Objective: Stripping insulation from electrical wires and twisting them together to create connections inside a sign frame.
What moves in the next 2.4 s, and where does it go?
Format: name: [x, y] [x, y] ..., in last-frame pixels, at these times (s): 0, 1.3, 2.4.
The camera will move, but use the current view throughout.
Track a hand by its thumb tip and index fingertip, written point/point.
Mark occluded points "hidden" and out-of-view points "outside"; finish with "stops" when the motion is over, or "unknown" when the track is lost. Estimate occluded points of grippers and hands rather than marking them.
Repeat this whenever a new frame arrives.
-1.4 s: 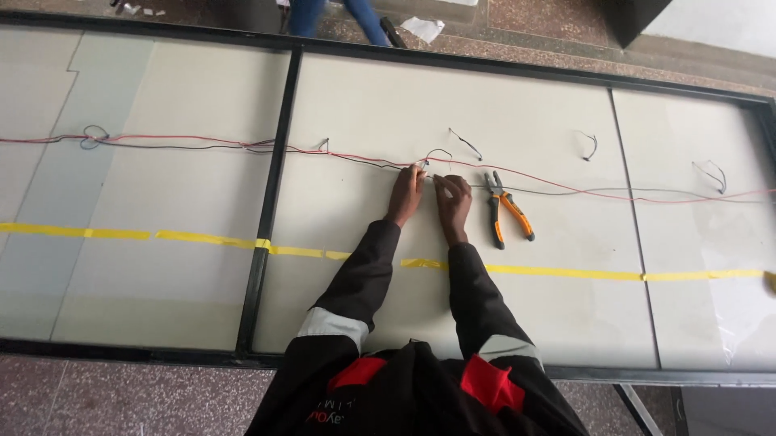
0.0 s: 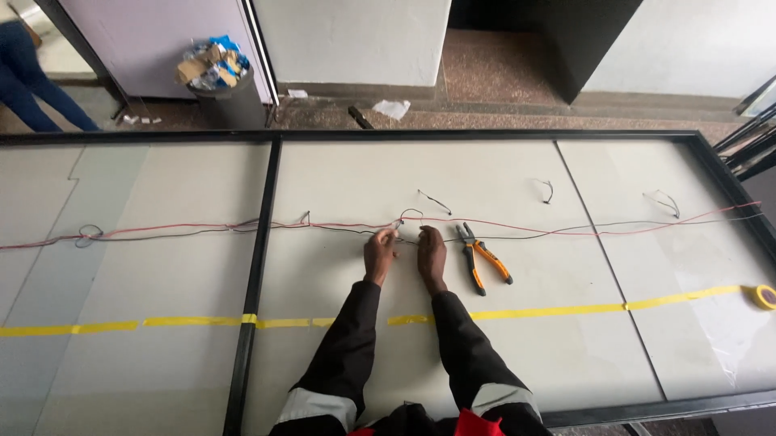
red and black electrical wires: [404, 229] [399, 212] [403, 212]
left hand: [397, 229]/[394, 233] [394, 213]/[398, 213] [397, 215]/[399, 214]
right hand: [425, 235]/[421, 227] [403, 207]/[403, 206] [405, 203]/[405, 202]

